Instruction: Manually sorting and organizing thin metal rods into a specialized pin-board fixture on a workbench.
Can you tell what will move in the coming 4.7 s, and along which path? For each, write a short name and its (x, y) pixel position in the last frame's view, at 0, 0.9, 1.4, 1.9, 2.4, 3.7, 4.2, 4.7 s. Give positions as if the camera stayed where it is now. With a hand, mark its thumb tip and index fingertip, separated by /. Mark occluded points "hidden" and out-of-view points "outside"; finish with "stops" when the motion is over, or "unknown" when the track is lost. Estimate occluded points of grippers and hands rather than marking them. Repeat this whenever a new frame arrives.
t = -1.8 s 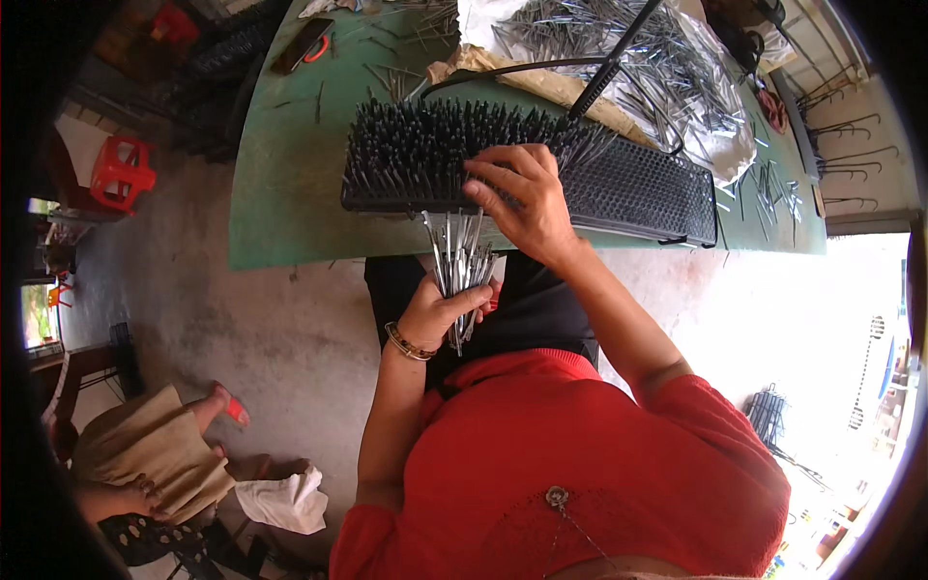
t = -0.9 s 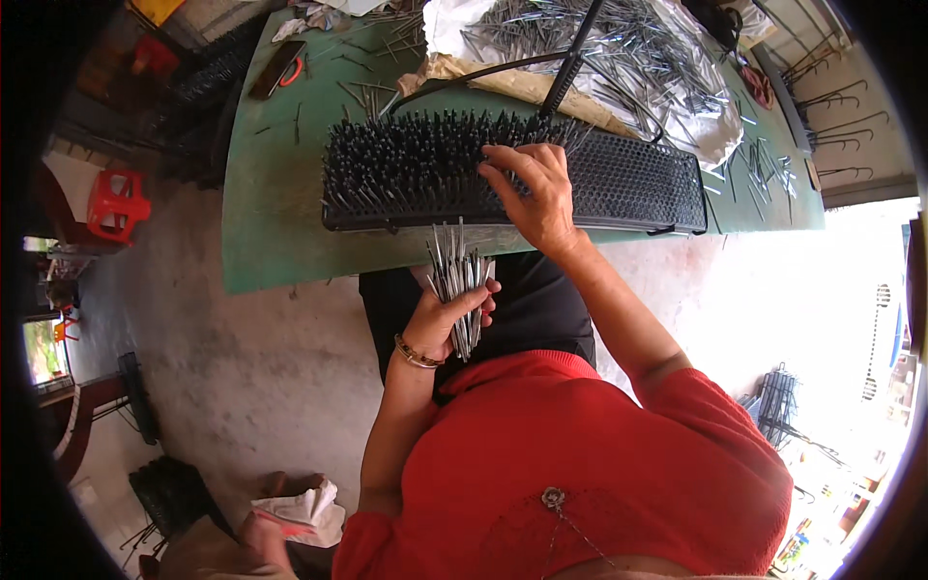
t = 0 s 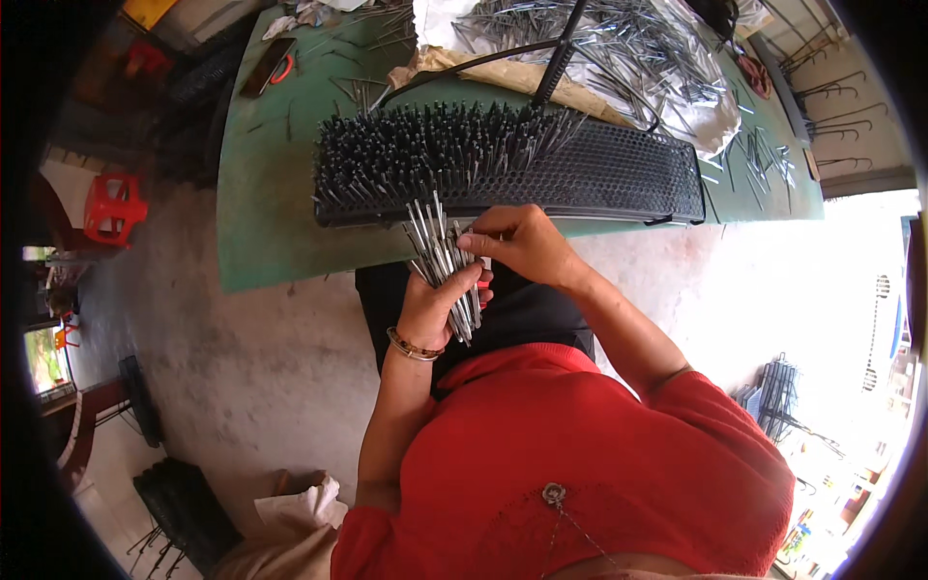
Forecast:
bundle of thin metal rods: (448, 270) (463, 271) (454, 266) (451, 266) (425, 261) (478, 261) (475, 264) (465, 276)
few thin metal rods: hidden hidden hidden hidden hidden (515, 246) (534, 251) (514, 240)
left hand: (473, 268)/(472, 254) (488, 267)/(484, 252) (480, 260)/(474, 246) (476, 261)/(473, 249) (445, 247)/(442, 236) (501, 245)/(494, 228) (496, 246)/(485, 232) (480, 253)/(471, 240)
right hand: (468, 240)/(473, 237) (492, 162)/(491, 143) (491, 161)/(487, 143) (503, 164)/(483, 140) (500, 201)/(489, 172) (549, 273)/(545, 257) (571, 256)/(563, 246) (537, 234)/(522, 227)

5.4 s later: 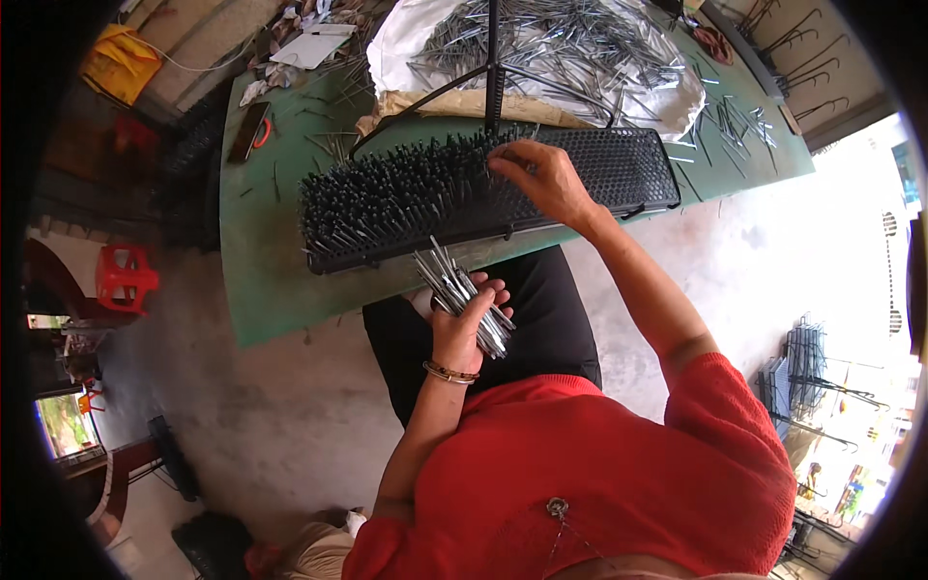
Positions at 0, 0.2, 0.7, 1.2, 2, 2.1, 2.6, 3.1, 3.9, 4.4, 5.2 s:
few thin metal rods: (489, 174) (485, 177) (480, 180) (469, 191) hidden hidden hidden hidden hidden hidden hidden
thin metal rod: hidden hidden hidden hidden hidden (479, 262) (491, 225) (459, 179) hidden hidden hidden
right hand: (498, 167)/(496, 158) (494, 171)/(490, 161) (489, 174)/(487, 160) (483, 191)/(473, 171) (483, 224)/(481, 219) (475, 237)/(473, 244) (503, 184)/(492, 197) (464, 169)/(460, 154) (462, 215)/(459, 201) (496, 167)/(496, 173) (478, 197)/(473, 182)

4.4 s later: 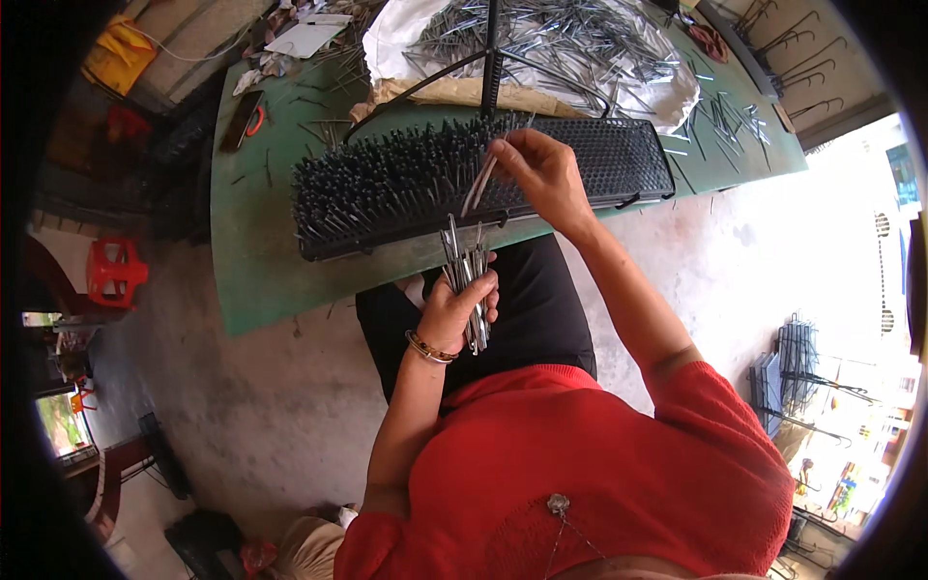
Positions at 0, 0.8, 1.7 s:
pair of thin metal rods: (478, 183) (466, 179) (456, 176)
right hand: (494, 150)/(493, 157) (474, 181)/(470, 166) (485, 179)/(457, 158)

